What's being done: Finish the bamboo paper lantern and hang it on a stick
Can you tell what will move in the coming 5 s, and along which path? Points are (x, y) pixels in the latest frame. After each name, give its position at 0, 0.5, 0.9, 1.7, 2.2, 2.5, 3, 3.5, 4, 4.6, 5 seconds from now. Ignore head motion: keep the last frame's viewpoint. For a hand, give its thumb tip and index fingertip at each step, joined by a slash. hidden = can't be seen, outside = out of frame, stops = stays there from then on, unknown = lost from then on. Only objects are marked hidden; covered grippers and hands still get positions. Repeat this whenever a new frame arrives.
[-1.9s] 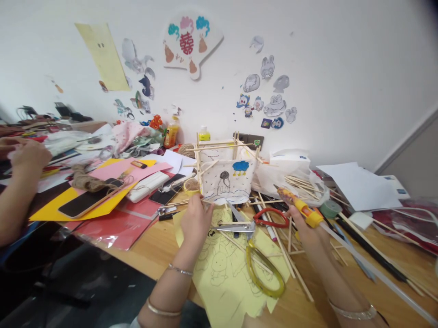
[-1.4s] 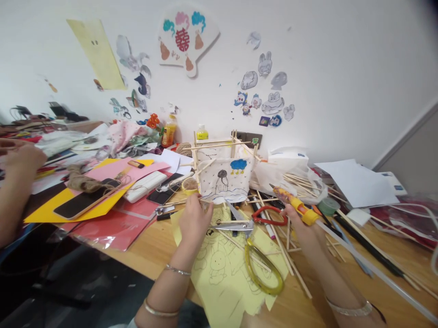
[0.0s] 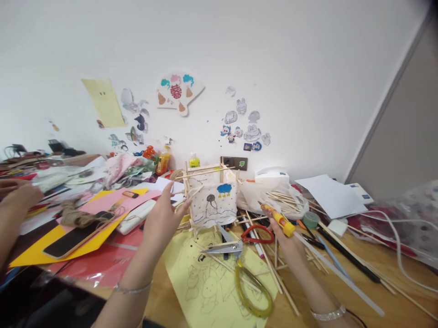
yellow hot glue gun: (281, 221) (280, 223) (277, 237) (275, 237) (274, 238) (275, 239) (291, 231) (291, 232) (291, 236) (301, 234) (310, 240)
thin bamboo stick: (232, 271) (232, 271) (232, 271) (205, 283) (238, 240) (255, 234) (251, 213) (260, 216) (260, 217) (258, 216) (233, 226)
left hand: (189, 199)/(172, 184) (190, 195)/(184, 186) (190, 254)/(203, 242) (164, 287)/(154, 295) (242, 233)/(236, 232) (264, 230)/(258, 232) (263, 220)/(262, 218) (264, 221)/(265, 217) (260, 219)/(262, 215) (260, 218)/(262, 215) (238, 226)/(240, 227)
right hand: (272, 219)/(270, 225) (270, 221)/(272, 223) (289, 236)/(282, 235) (291, 240)/(281, 236) (289, 241)/(280, 237) (288, 240)/(280, 238) (302, 236)/(297, 231) (303, 237)/(298, 231) (301, 242)/(295, 230) (299, 240)/(291, 230) (245, 269)/(245, 236)

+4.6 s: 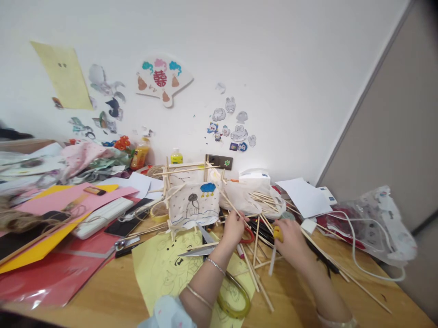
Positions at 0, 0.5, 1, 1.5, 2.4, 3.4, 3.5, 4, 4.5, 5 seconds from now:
yellow hot glue gun: (278, 233) (286, 237) stops
scissors with red and yellow handles: (217, 250) (218, 250) (229, 236) (232, 241) (245, 239) (254, 236) (251, 237) (238, 242) (236, 246) (235, 246)
thin bamboo stick: (240, 216) (216, 227) (191, 230) (193, 226) (208, 226) (234, 224) (234, 221) (199, 219) (205, 230) (204, 229)
left hand: (242, 218)/(244, 215) (220, 227)/(221, 228) (168, 250)/(163, 268) (165, 248)/(167, 257) (210, 232)/(206, 236) (232, 213)/(234, 216) (230, 217)/(232, 221) (195, 231)/(197, 237) (186, 241)/(204, 237) (189, 236)/(201, 234)
right hand: (276, 239)/(269, 229) (224, 270)/(225, 237) (233, 262)/(225, 230) (231, 267)/(224, 230) (234, 250)/(237, 226) (242, 242)/(243, 220) unknown

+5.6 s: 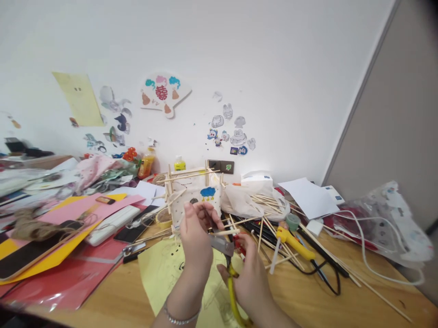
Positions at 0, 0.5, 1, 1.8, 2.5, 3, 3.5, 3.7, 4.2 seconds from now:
scissors with red and yellow handles: (229, 252) (236, 249) (233, 254) (230, 262) (239, 250) (239, 257) (236, 252) (228, 261) (220, 273)
thin bamboo stick: (212, 234) (219, 226) (214, 238) (200, 248) (209, 234) (199, 250) (196, 245) (184, 250) (141, 251)
left hand: (189, 198)/(210, 209) (213, 218)/(220, 219) (211, 237)/(216, 243) (198, 220)/(215, 206) (218, 236)/(216, 225) (217, 240)/(216, 247) (214, 236)/(210, 245) (202, 243)/(196, 254) (147, 248)/(143, 260)
right hand: (225, 263)/(236, 236) (228, 255)/(230, 251) (226, 270)/(226, 245) (226, 275)/(225, 255) (230, 265)/(228, 251) (226, 272)/(225, 248) (225, 270)/(226, 256) (219, 283)/(220, 259) (231, 288)/(225, 265)

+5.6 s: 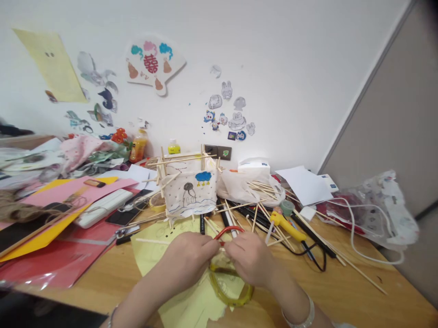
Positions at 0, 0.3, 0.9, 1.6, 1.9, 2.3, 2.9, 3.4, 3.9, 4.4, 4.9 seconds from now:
scissors with red and yellow handles: (220, 255) (220, 255) (220, 255) (220, 255) (220, 255) (220, 255) (220, 255) (220, 255) (207, 246) (234, 233) (229, 241)
thin bamboo stick: (202, 244) (201, 240) (201, 232) (210, 236) (213, 240) (213, 241) (213, 242) (203, 230) (170, 225) (181, 239) (174, 229)
right hand: (229, 253)/(228, 263) (249, 249)/(242, 259) (209, 235)/(206, 245) (215, 229)/(216, 244) (217, 227)/(217, 242) (218, 226)/(212, 234) (217, 228)/(214, 240) (214, 251)/(215, 236) (222, 257)/(217, 237) (235, 237)/(234, 216) unknown

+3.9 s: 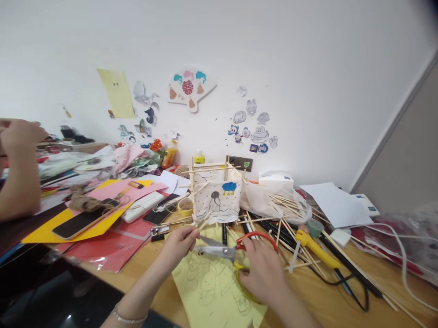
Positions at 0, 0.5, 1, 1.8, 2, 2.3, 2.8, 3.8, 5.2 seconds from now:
scissors with red and yellow handles: (233, 254) (260, 245) (256, 252) (249, 267) (248, 266) (248, 266) (253, 269) (249, 264) (255, 271)
thin bamboo stick: (200, 228) (207, 244) (203, 232) (226, 233) (228, 237) (232, 239) (237, 242) (237, 241) (247, 248)
left hand: (202, 229)/(197, 241) (209, 244)/(205, 256) (204, 235)/(205, 244) (224, 238)/(219, 256) (226, 241)/(225, 256) (229, 245)/(234, 256) (231, 246)/(236, 250) (204, 244)/(226, 221) (230, 259)/(239, 267)
right hand: (246, 268)/(241, 246) (260, 249)/(258, 228) unknown

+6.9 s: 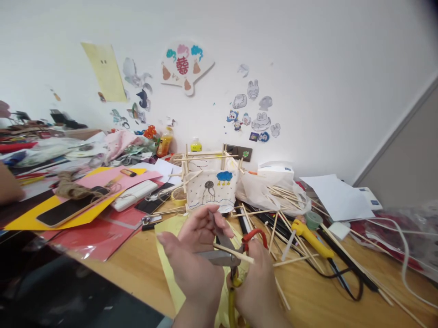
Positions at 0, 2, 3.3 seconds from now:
scissors with red and yellow handles: (234, 261) (246, 255) (225, 265)
thin bamboo stick: (229, 251) (233, 231) (229, 253)
left hand: (157, 230)/(217, 210) (213, 238)/(216, 249) (218, 251)/(220, 262)
right hand: (239, 265)/(237, 256) (236, 267)/(233, 254) (235, 252)/(229, 247)

